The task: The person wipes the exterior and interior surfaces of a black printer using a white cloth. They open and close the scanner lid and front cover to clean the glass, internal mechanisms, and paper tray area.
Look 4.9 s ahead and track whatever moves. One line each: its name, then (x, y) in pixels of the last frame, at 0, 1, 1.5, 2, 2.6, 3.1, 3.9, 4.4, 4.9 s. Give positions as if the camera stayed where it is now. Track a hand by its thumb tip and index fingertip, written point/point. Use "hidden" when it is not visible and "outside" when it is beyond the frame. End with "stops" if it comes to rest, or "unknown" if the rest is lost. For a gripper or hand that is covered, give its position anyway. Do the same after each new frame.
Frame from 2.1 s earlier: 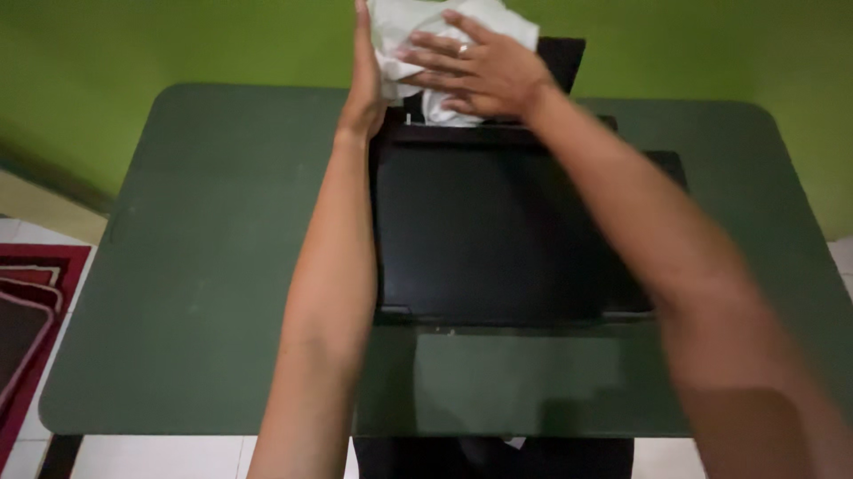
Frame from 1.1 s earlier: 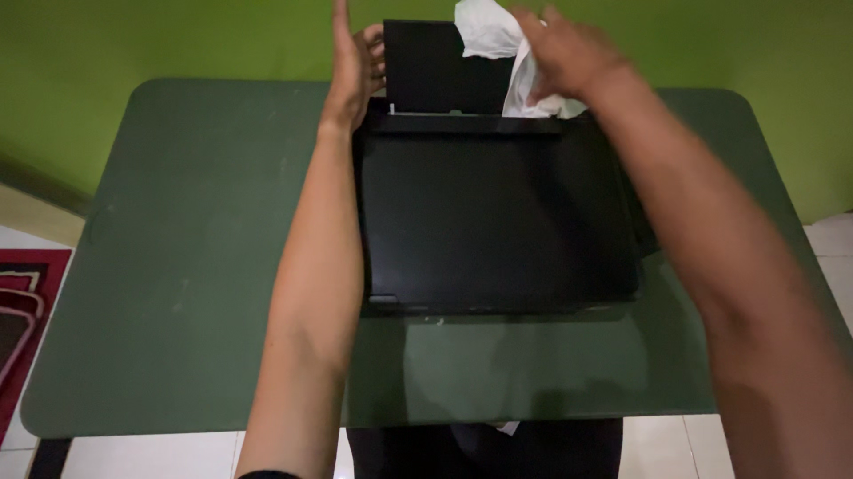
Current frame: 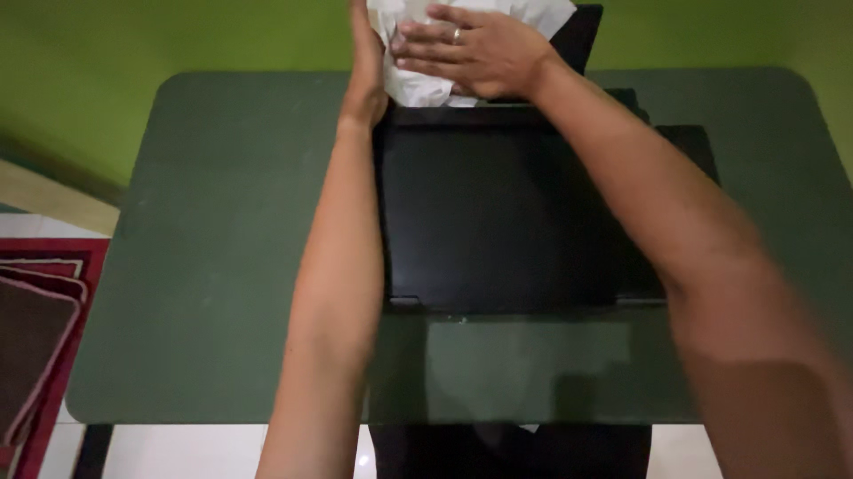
white cloth: (446, 47) (485, 44) (484, 46) (628, 40) (639, 87) (629, 118) (501, 226) (522, 231) (522, 231)
left hand: (354, 8)/outside outside/(417, 28) outside/(423, 22) outside/(429, 16) (409, 1)/(426, 29) (405, 1)/(424, 21) outside/(421, 16) (408, 12)/(417, 14) (405, 27)/(408, 15)
right hand: (446, 98)/(400, 64) (535, 100)/(487, 97) (494, 75)/(455, 43) (655, 43)/(637, 29) (645, 43)/(632, 44) (602, 87)/(597, 74) (505, 244)/(495, 182) (589, 22)/outside (600, 36)/(595, 19)

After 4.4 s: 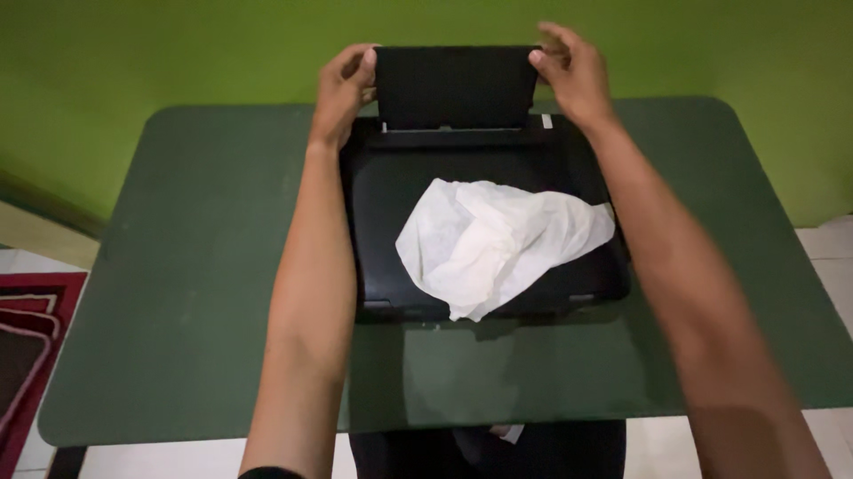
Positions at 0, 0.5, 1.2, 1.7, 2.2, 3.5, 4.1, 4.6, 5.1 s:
white cloth: (490, 245) (490, 245) (490, 245) (490, 245) (490, 245) (346, 211) (538, 156) (454, 257) (359, 160)
black printer paper support tray: (456, 88) (455, 90) (454, 117) (457, 121) hidden hidden hidden hidden hidden
narrow black paper feed cover flap: (456, 138) (456, 138) (456, 138) (457, 138) (456, 116) (454, 160) stops
left hand: (371, 50)/(381, 51) (367, 63)/(370, 53) (376, 112)/(376, 111) (388, 149)/(382, 131) (384, 108)/(377, 102) (292, 240)/(298, 201) (320, 264)/(321, 216) (308, 257)/(315, 214) (305, 262)/(331, 241)
right hand: (534, 53)/(538, 31) (542, 65)/(537, 51) (528, 114)/(527, 106) (528, 149)/(529, 135) (528, 109)/(528, 101) (345, 239)/(325, 204) (548, 183)/(538, 143) (450, 298)/(433, 254) (358, 181)/(348, 149)

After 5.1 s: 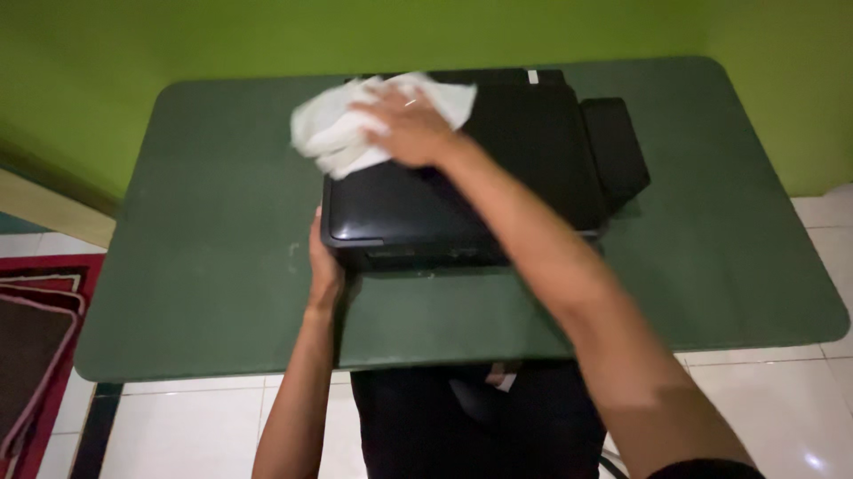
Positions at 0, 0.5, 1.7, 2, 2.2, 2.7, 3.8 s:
white cloth: (367, 122) (585, 92) (613, 123) (598, 177) (509, 196) (373, 212) (465, 324)
left hand: (317, 213)/(341, 197) (317, 215)/(340, 201) (315, 212)/(342, 202) (315, 216)/(338, 200) (314, 214)/(338, 199) (315, 228)/(331, 199) (302, 214)/(309, 176)
right hand: (366, 134)/(356, 107) (589, 108)/(587, 88) (614, 165)/(600, 153) (596, 203)/(582, 176) (497, 230)/(482, 192) (365, 245)/(347, 208) (511, 319)/(505, 282)

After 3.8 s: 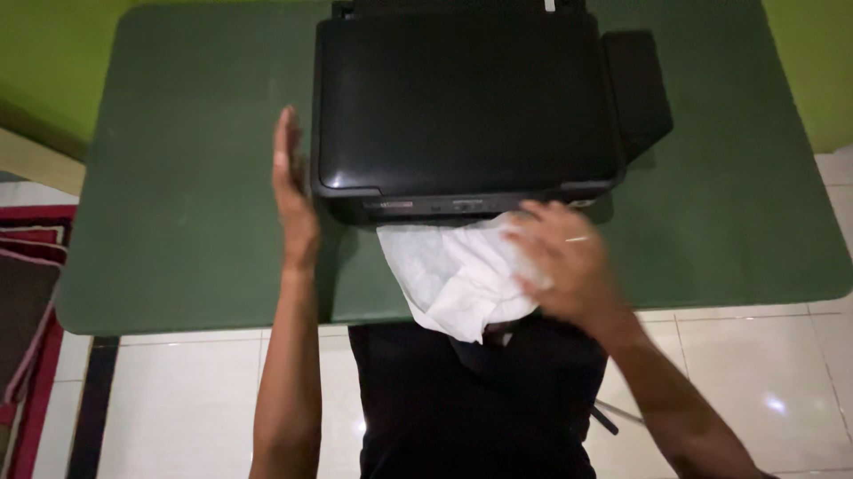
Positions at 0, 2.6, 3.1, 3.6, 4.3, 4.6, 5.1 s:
white cloth: (460, 275) (464, 264) (457, 275) (471, 269) (572, 133) (563, 123) (522, 75)
printer scanner lid: (465, 101) outside outside stops
right hand: (507, 271)/(503, 232) outside (475, 276)/(465, 251) (457, 294)/(451, 272) (599, 165)/(606, 125) (573, 132)/(587, 93) (494, 57)/(498, 21)

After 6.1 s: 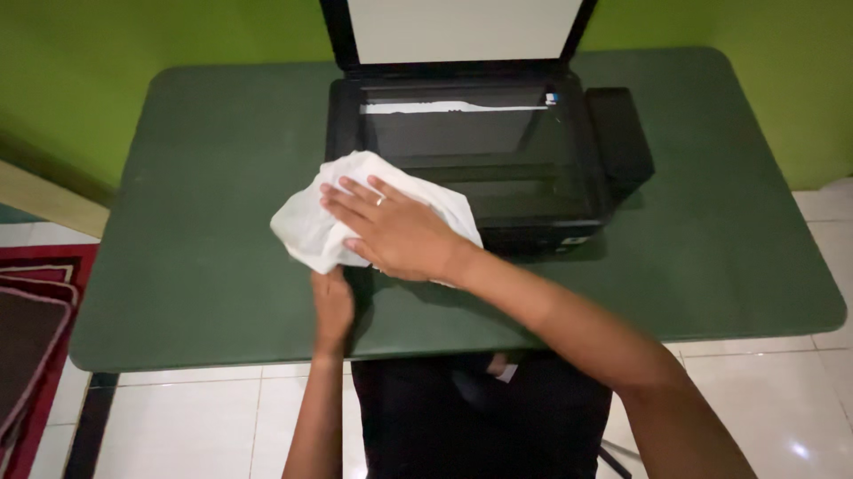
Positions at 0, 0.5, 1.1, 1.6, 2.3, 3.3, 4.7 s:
white cloth: (367, 216) (536, 214) (432, 192) (395, 150) (531, 115) (380, 207) (573, 114)
right hand: (350, 247)/(330, 199) (530, 226)/(518, 194) (398, 211)/(399, 168) (354, 157)/(340, 128) (509, 114)/(503, 83) (332, 227)/(321, 186) (569, 82)/(574, 69)

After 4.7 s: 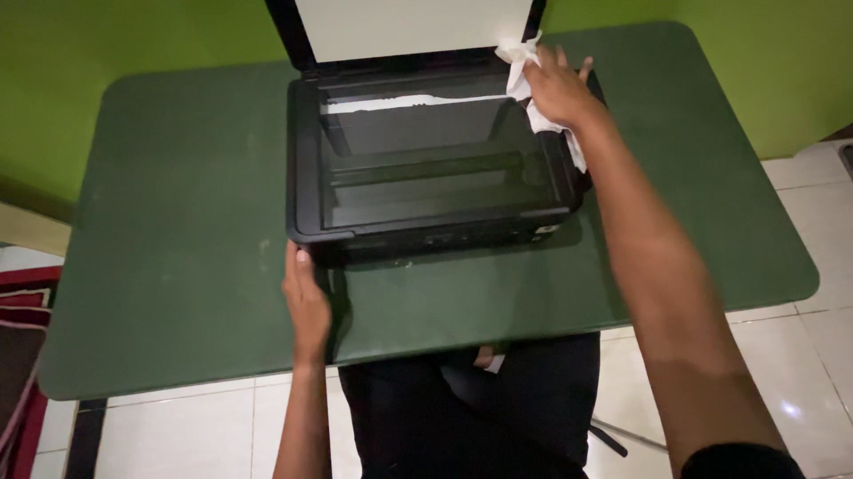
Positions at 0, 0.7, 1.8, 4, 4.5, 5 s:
white cloth: (536, 96) (642, 75) (596, 142) (437, 290) stops
printer scanner lid: (409, 28) (409, 28) (409, 28) hidden (433, 141) (432, 143)
right hand: (526, 63)/(532, 50) (657, 70)/(661, 41) (597, 164)/(594, 140) unknown

